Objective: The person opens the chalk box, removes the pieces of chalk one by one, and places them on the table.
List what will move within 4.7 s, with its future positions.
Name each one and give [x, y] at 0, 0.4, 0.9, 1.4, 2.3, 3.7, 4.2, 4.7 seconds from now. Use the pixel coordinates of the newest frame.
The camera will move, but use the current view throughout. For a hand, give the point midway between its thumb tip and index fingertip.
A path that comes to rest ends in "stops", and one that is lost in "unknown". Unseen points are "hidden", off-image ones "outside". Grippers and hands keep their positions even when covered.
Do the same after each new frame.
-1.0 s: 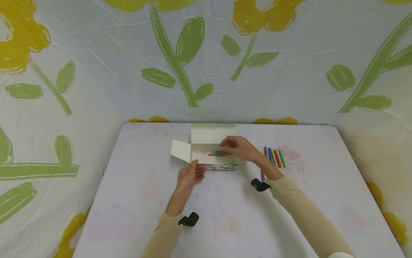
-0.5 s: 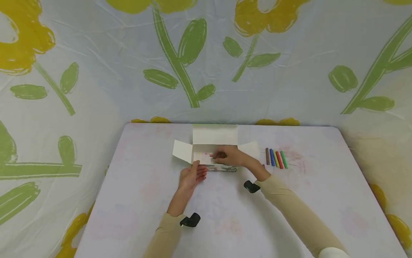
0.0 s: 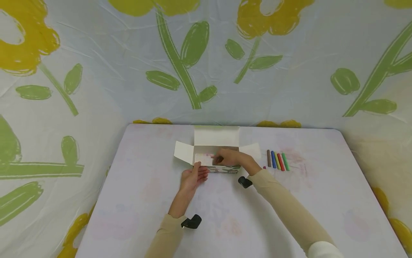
light blue chalk stick: hidden hidden [216, 156] [229, 152] [259, 145] [274, 174] [270, 177] [270, 176]
right hand: [222, 165] [222, 165] [223, 158] [235, 150] [266, 141] [282, 170] [278, 173] [280, 168]

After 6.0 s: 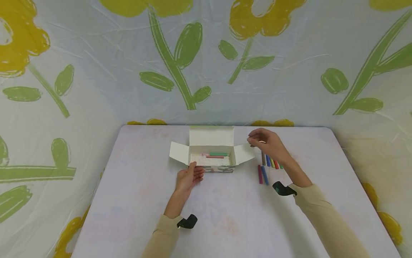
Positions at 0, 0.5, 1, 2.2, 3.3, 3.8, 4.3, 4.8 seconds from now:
dark blue chalk stick: hidden hidden hidden hidden [212, 155] [230, 150] [246, 144] [263, 147]
right hand: [256, 138] [237, 144] [222, 153] [215, 167] [220, 156] [236, 146] [252, 140] [271, 141]

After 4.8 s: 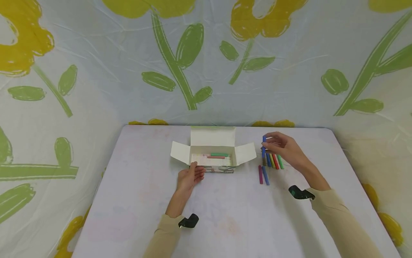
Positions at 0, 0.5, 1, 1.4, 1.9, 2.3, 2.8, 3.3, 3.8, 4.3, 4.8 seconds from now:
dark blue chalk stick: [264, 147] [271, 160] [271, 174] stops
right hand: [271, 141] [279, 155] [279, 168] [278, 172] [278, 166] [278, 153] [269, 142] [248, 139] [228, 146] [219, 155] [214, 158]

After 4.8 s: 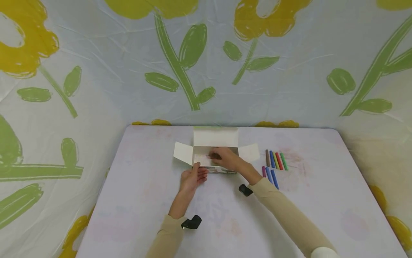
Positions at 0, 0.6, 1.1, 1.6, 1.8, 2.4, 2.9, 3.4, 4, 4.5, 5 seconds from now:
pink chalk stick: hidden hidden hidden hidden [224, 151] [238, 147] [250, 143] [266, 145] [280, 160] [284, 174] [280, 180]
right hand: [217, 158] [219, 157] [219, 157] [222, 156] [227, 152] [244, 140] [261, 135] [277, 136] [290, 151] [293, 166] [287, 172]

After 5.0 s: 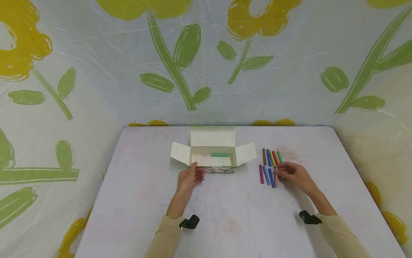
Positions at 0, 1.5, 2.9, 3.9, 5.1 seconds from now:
right hand: [283, 170] [271, 139] [222, 155] [221, 159] [222, 155]

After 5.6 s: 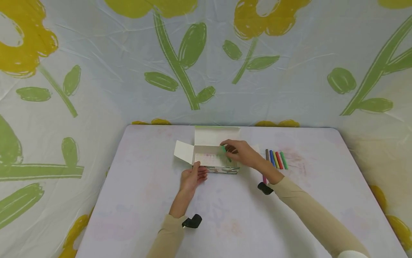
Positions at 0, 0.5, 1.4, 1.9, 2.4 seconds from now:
mint green chalk stick: [227, 153] [235, 146] [267, 144] [280, 157] [284, 172]
right hand: [230, 150] [242, 141] [276, 140] [288, 151] [292, 167]

